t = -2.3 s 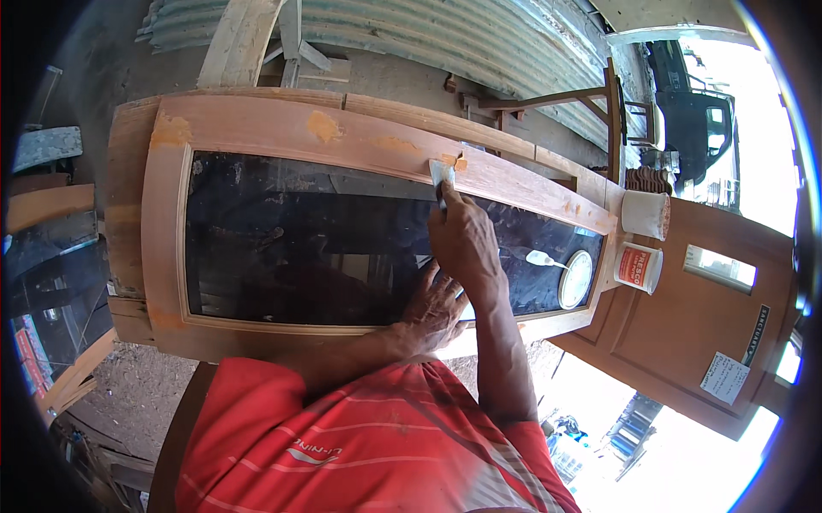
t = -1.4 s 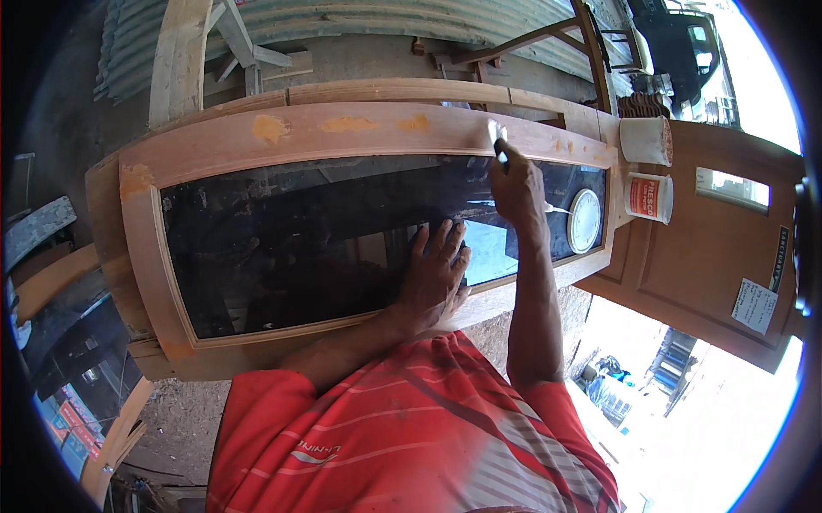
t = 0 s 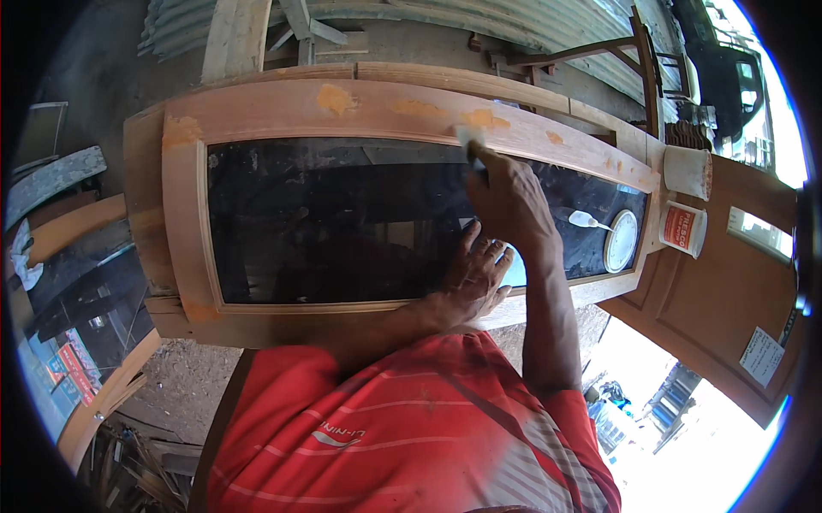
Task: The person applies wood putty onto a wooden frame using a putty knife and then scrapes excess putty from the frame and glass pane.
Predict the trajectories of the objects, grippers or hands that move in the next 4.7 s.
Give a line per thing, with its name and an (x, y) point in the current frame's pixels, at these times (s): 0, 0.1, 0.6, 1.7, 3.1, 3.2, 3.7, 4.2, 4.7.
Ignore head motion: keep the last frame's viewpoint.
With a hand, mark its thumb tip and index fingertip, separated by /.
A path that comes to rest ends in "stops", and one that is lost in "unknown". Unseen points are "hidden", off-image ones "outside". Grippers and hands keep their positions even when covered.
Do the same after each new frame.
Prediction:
putty knife with dark handle: (471, 146) (445, 137) (434, 133) (551, 149) (640, 264) (649, 267) (646, 264) (665, 265) (665, 246)
small white glue bottle with nozzle: (584, 219) (584, 219) (584, 219) (584, 219) (584, 219) (584, 219) (562, 235) (647, 261) (644, 274)
left hand: (508, 290)/(512, 249) (506, 289)/(512, 250) (504, 283)/(514, 250) (494, 280)/(504, 248) (547, 232)/(549, 200) (568, 222)/(573, 196) (553, 229)/(545, 212) (636, 253)/(630, 233) (629, 270)/(628, 258)
right hand: (477, 169)/(476, 139) (458, 170)/(453, 138) (442, 166)/(438, 136) (550, 168)/(549, 150) (633, 289)/(632, 266) (648, 284)/(641, 267) (645, 280)/(639, 264) (663, 278)/(658, 265) (663, 258)/(662, 243)

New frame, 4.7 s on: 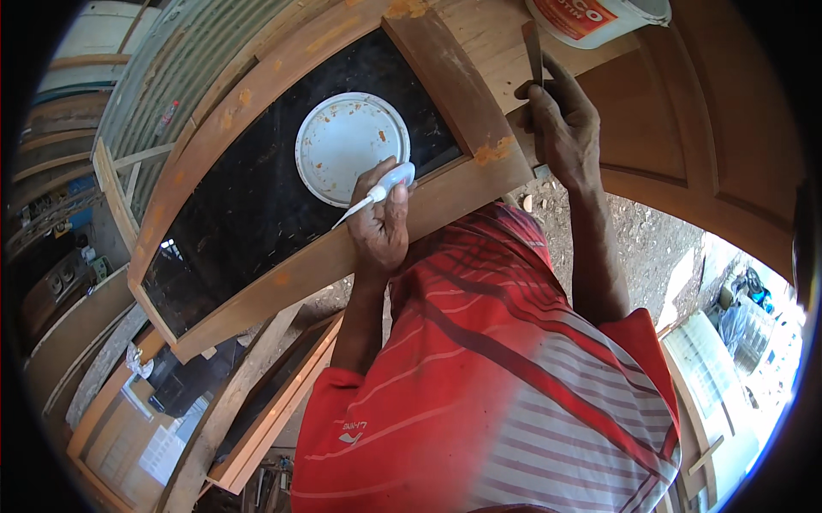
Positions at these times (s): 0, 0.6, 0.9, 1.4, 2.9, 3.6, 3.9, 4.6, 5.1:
putty knife with dark handle: (534, 59) (482, 62) (482, 90) (584, 109) outside outside outside outside hidden
small white glue bottle with nozzle: (389, 183) (317, 183) (313, 158) (469, 96) (520, 30) stops
left hand: (396, 185)/(392, 162) (338, 184)/(326, 163) (333, 162)/(317, 136) (477, 107)/(476, 89) outside outside outside outside outside
right hand: (538, 86)/(535, 56) (478, 85)/(483, 66) (470, 115)/(474, 100) (569, 128)/(569, 111) outside outside outside outside unknown

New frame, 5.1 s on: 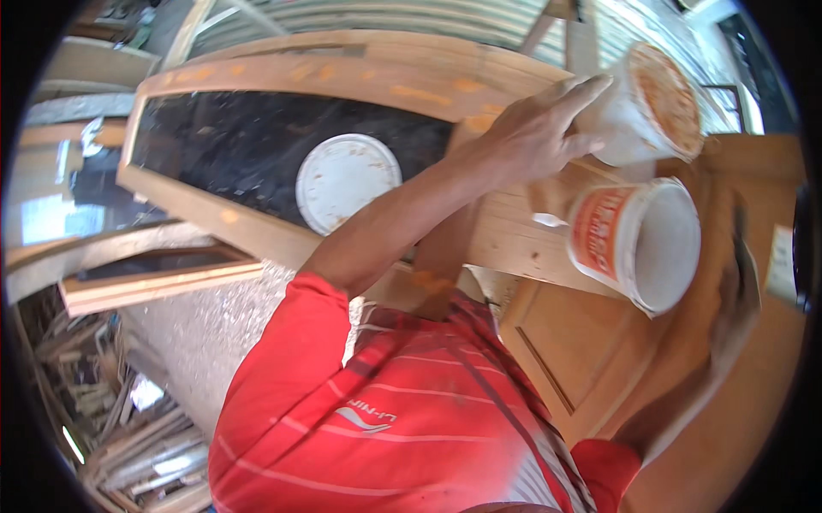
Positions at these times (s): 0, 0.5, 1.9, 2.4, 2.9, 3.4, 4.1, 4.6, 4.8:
putty knife with dark handle: (738, 221) (408, 232) (533, 321) (535, 321) (506, 274) (425, 225) (379, 211) (356, 206) (385, 217)
round white bucket lid: (348, 183) (342, 192) (645, 76) (658, 93) (659, 85) stops
left hand: (598, 143)/(594, 88) (295, 179)/(293, 171) (606, 44)/(581, 32) (673, 91)/(653, 40) (416, 154)/(379, 102) (197, 209)/(176, 218) (197, 198)/(198, 205) (197, 202)/(200, 213) (198, 195)/(201, 205)
right hand: (734, 261)/(739, 238) (421, 253)/(422, 247) (527, 338)/(529, 337) (531, 337)/(528, 337) (503, 294)/(504, 282) (445, 251)/(434, 233) (408, 232)/(383, 209) (388, 230)/(368, 207) (411, 240)/(390, 217)

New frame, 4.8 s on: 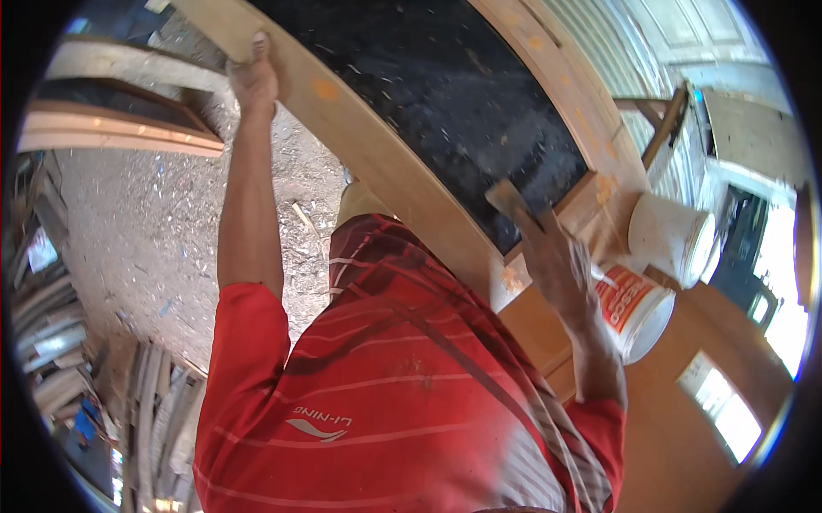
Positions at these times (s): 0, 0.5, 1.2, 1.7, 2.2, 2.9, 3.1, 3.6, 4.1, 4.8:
putty knife with dark handle: (511, 205) (464, 139) (413, 118) (407, 85) (392, 79) (332, 34) (434, 114) (419, 94) (423, 87) (387, 92)
left hand: (265, 29)/(243, 44) (252, 29)/(243, 42) (253, 31)/(245, 43) (255, 34)/(249, 45) (257, 40)/(252, 45) (264, 46)/(259, 49) (262, 45)/(256, 49) (262, 43)/(254, 50) (259, 45)/(261, 51) (256, 46)/(262, 53)
right hand: (526, 241)/(518, 210) (491, 171)/(482, 149) (447, 156)/(430, 125) (439, 113)/(429, 98) (424, 107)/(410, 87) (369, 56)/(349, 37) (459, 144)/(430, 114) (448, 129)/(433, 101) (451, 120)/(439, 93) (427, 131)/(410, 105)

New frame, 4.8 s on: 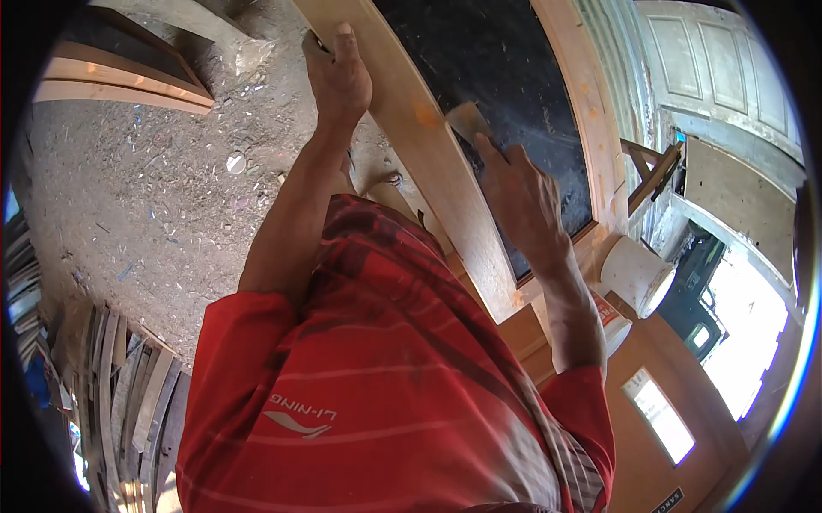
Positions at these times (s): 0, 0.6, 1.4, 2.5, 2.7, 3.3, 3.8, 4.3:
putty knife with dark handle: (473, 127) (502, 133) (505, 144) (531, 153) (543, 233) (528, 249) (525, 281) (522, 281)
left hand: (347, 23)/(333, 25) (354, 22)/(331, 24) (353, 25)/(335, 28) (342, 16)/(315, 18) (342, 10)/(293, 12) (466, 24)/outside (474, 24)/outside (474, 19)/outside
right hand: (501, 178)/(491, 149) (516, 166)/(509, 138) (523, 177)/(516, 150) (545, 186)/(536, 156) (551, 260)/(551, 240) (515, 274)/(521, 263) (515, 298)/(515, 295) (511, 301)/(524, 279)

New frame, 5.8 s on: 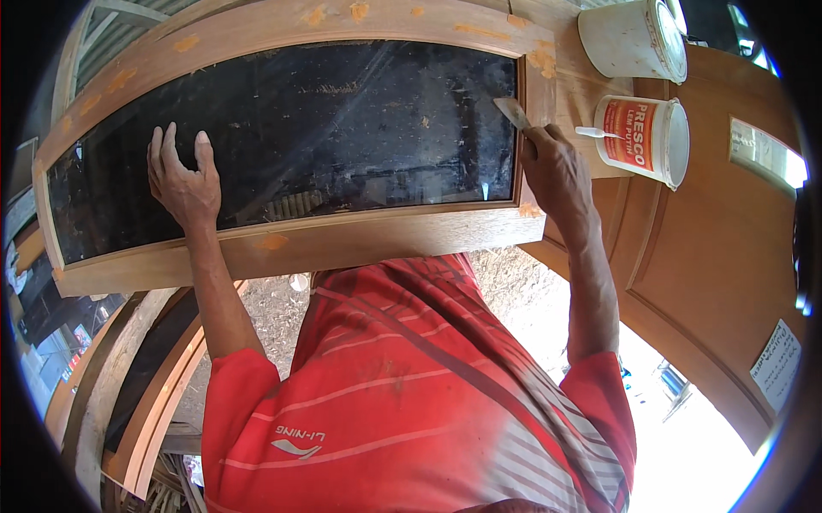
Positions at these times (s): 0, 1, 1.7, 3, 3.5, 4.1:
putty knife with dark handle: (516, 115) (517, 75) (516, 84) (427, 137) (438, 146) (440, 131)
left hand: (203, 136)/(175, 124) (204, 137)/(175, 124) (205, 137)/(175, 125) (414, 164)/(415, 147) (420, 150)/(431, 129) (430, 134)/(436, 115)
right hand: (529, 149)/(528, 146) (530, 95)/(532, 98) (522, 110)/(525, 112) (474, 179)/(478, 157) (523, 173)/(538, 159) (529, 171)/(538, 164)

